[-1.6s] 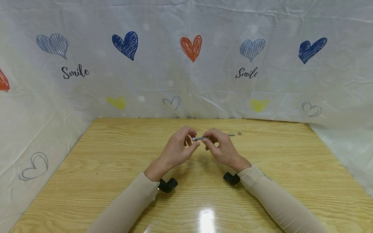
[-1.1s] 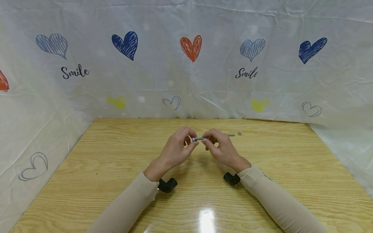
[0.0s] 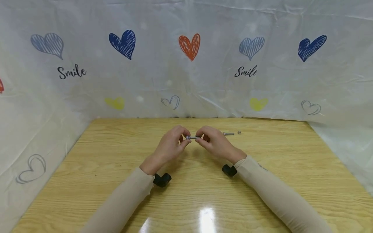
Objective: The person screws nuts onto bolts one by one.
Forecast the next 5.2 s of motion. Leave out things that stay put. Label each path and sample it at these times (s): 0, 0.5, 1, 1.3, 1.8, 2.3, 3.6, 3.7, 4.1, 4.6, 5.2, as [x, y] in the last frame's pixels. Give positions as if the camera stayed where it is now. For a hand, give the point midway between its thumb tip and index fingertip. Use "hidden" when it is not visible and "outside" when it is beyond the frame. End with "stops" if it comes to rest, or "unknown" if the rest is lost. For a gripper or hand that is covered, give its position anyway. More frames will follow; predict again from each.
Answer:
metal bolt with nut attached: [193, 137] [192, 134] [190, 131] [189, 130] [188, 133] [188, 137] stops
left hand: [179, 138] [178, 134] [178, 133] [176, 132] [173, 134] [174, 136] [173, 136] [173, 136] [175, 137] [182, 140] [189, 143]
right hand: [185, 139] [184, 134] [183, 132] [181, 131] [180, 134] [180, 136] [182, 133] [183, 133] [185, 134] [191, 137] [201, 143]

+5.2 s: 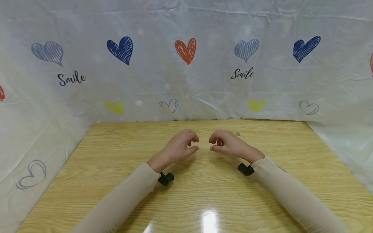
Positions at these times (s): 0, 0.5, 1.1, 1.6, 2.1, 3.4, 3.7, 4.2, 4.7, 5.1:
left hand: [188, 145] [196, 146] [201, 144] [205, 142] [206, 138] [210, 136] stops
right hand: [199, 145] [208, 146] [217, 144] [221, 141] [224, 137] stops

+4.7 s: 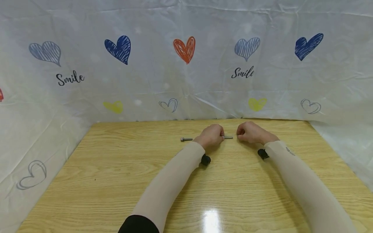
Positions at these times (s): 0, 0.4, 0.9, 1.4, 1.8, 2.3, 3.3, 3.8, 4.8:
silver metal bolt: [228, 137] [227, 137] [225, 136] [219, 139] [216, 143] [209, 145] [194, 142] stops
small silver nut: [238, 136] [237, 135] [235, 133] [233, 134] [230, 137] [223, 140] [206, 140] [202, 140] [200, 140]
left hand: [211, 137] [211, 136] [208, 135] [204, 138] [201, 142] [194, 145] [180, 142] stops
right hand: [225, 136] [225, 134] [223, 133] [220, 134] [217, 137] [210, 139] [194, 141] [189, 140] [188, 140]

